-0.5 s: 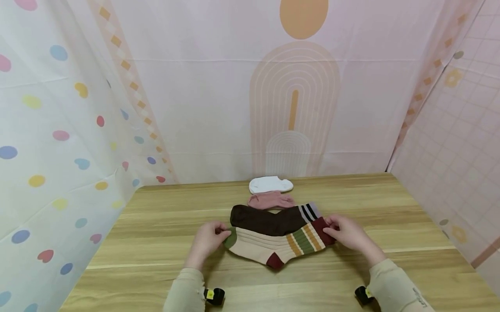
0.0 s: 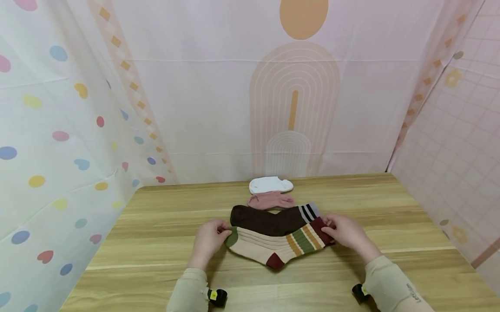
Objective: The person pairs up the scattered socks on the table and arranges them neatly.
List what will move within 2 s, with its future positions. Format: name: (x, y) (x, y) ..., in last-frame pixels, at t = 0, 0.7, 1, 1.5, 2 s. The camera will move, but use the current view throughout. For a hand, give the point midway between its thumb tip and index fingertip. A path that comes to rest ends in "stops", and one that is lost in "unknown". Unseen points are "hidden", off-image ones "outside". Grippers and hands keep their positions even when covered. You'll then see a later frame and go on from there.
left hand: (218, 230) (219, 228) (222, 225) (237, 238) (247, 249)
right hand: (310, 227) (311, 226) (311, 224) (303, 231) (295, 246)

